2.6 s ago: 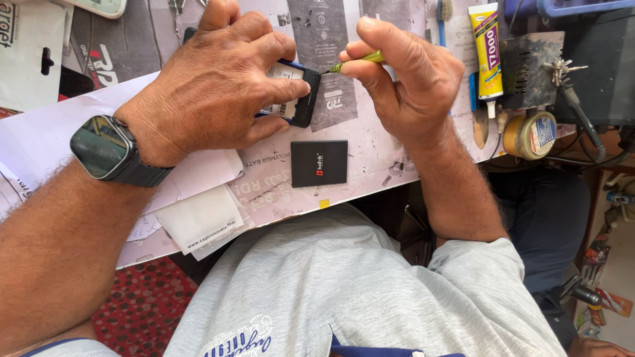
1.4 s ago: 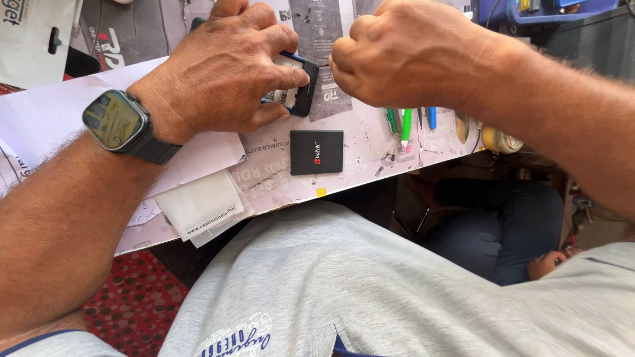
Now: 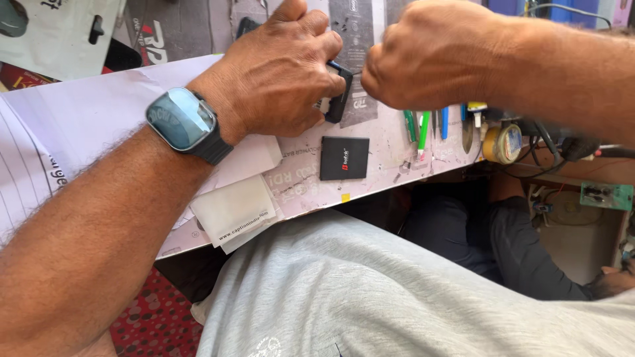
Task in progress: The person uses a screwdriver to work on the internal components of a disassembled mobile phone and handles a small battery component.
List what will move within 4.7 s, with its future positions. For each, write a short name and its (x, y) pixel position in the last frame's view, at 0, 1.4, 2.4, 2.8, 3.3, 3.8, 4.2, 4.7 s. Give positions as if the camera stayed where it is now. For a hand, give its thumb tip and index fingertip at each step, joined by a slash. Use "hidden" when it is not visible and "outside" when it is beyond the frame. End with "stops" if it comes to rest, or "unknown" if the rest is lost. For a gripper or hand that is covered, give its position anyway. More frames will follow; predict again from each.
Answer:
lime-green precision screwdriver: hidden (375, 74) (378, 70) (373, 75) (372, 73) (394, 65) (495, 75) outside
left hand: (313, 110)/(323, 97) (314, 105)/(321, 98) (318, 109)/(331, 94) (319, 99)/(326, 97) (320, 111)/(329, 96) (316, 114)/(330, 94) (319, 111)/(345, 87) (316, 122)/(341, 92)
right hand: (400, 79)/(398, 57) (381, 79)/(399, 74) (400, 71)/(403, 66) (386, 72)/(392, 73) (403, 64)/(412, 56) (400, 71)/(378, 58) (468, 84)/(462, 44) (392, 7)/outside

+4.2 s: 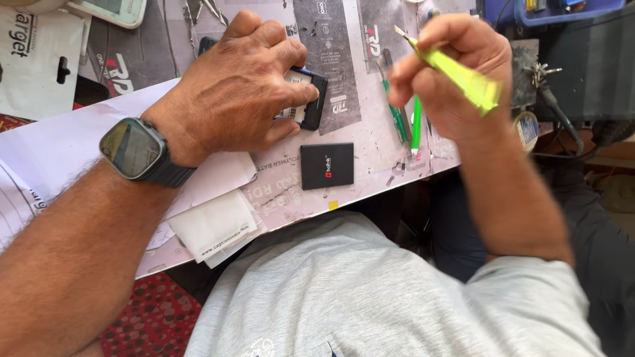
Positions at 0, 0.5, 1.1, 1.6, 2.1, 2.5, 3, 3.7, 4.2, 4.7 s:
lime-green precision screwdriver: (451, 69) outside outside (386, 43) (387, 49) (381, 54) (376, 58) (377, 64) (385, 91) (371, 89)
left hand: (290, 122)/(312, 96) (288, 133)/(308, 101) (304, 132)/(320, 88) (312, 87)/(305, 67) (314, 84)/(299, 87) (314, 86)/(291, 87) (312, 85)/(289, 87) (310, 92)/(297, 62) (294, 124)/(311, 104) (294, 121)/(298, 105)
right hand: (423, 82)/(414, 41) (351, 11)/outside outside (361, 57)/outside (366, 59)/outside (358, 65)/(427, 13) (353, 68)/(422, 15) (351, 77)/(420, 22) (359, 100)/(416, 55) (348, 98)/(397, 54)

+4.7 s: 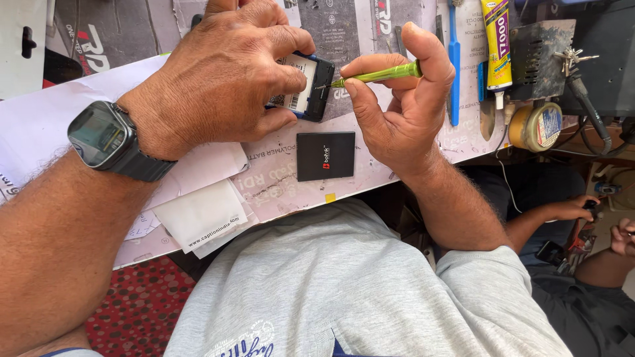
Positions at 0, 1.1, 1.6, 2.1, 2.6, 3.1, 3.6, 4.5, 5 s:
lime-green precision screwdriver: (377, 76) (375, 76) (374, 76) (362, 84) (356, 88) (356, 84) (354, 87) (337, 90) (343, 86)
right hand: (351, 85)/(409, 36) (352, 86)/(408, 38) (349, 83)/(408, 33) (333, 95)/(378, 53) (337, 92)/(366, 56) (339, 90)/(376, 54) (339, 90)/(372, 64) (341, 95)/(350, 55) (340, 89)/(344, 57)

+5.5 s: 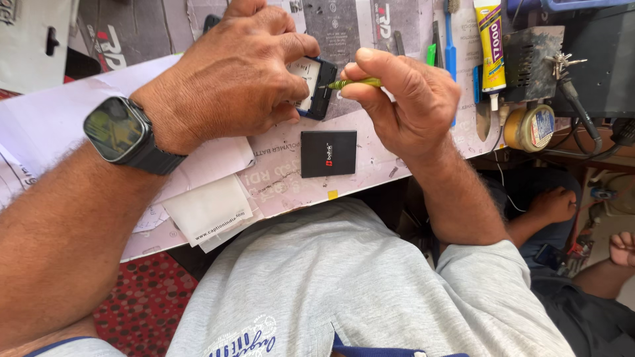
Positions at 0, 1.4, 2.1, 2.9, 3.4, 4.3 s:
lime-green precision screwdriver: (357, 83) (364, 82) hidden hidden (364, 64) outside
black and blue opened mobile phone: (292, 81) (296, 77) (288, 80) (280, 78) (279, 76) (283, 88)
left hand: (291, 115)/(294, 100) (292, 112)/(304, 100) (288, 114)/(305, 101) (290, 113)/(308, 96) (287, 114)/(301, 102) (277, 29)/(278, 41)
right hand: (346, 88)/(363, 54) (345, 84)/(357, 54) (363, 82)/(369, 77) (348, 89)/(355, 75) (367, 79)/(350, 77) outside

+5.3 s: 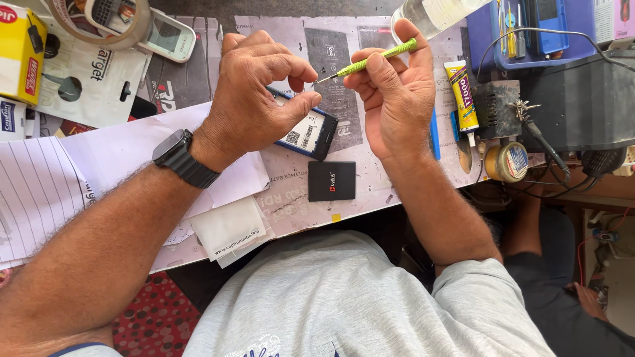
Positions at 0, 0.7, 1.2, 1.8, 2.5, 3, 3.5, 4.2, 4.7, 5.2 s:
lime-green precision screwdriver: (367, 62) (379, 66) (377, 68) (383, 84) (380, 116) (377, 113) (376, 114) (376, 113) (367, 115) (365, 113)
left hand: (316, 98)/(312, 85) (314, 90)/(308, 94) (314, 92)/(306, 98) (311, 125)/(310, 93) (300, 141)/(309, 124) (299, 143)/(315, 120) stops
right hand: (379, 57)/(398, 22) (374, 69)/(417, 34) (369, 74)/(414, 38) (372, 88)/(418, 55) (368, 122)/(405, 93) (365, 120)/(403, 90) (365, 119)/(401, 89) (363, 119)/(400, 88) (355, 121)/(390, 91) (347, 120)/(385, 88)

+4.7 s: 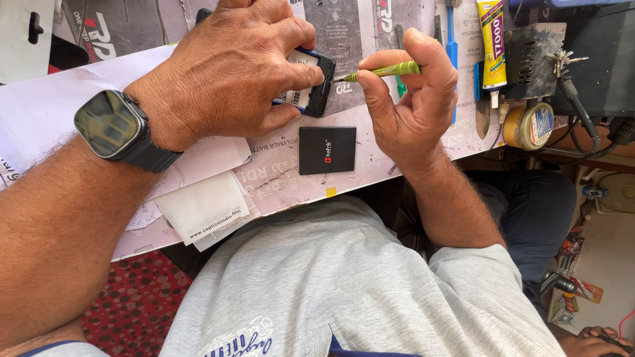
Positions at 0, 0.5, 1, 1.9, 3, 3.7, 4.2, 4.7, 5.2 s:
right hand: (362, 79)/(414, 41) (352, 78)/(409, 37) (352, 89)/(394, 55) (361, 84)/(384, 42) (366, 81)/(381, 48) (370, 72)/(375, 41) (369, 68)/(381, 27) (361, 68)/(372, 35) (370, 68)/(381, 37)

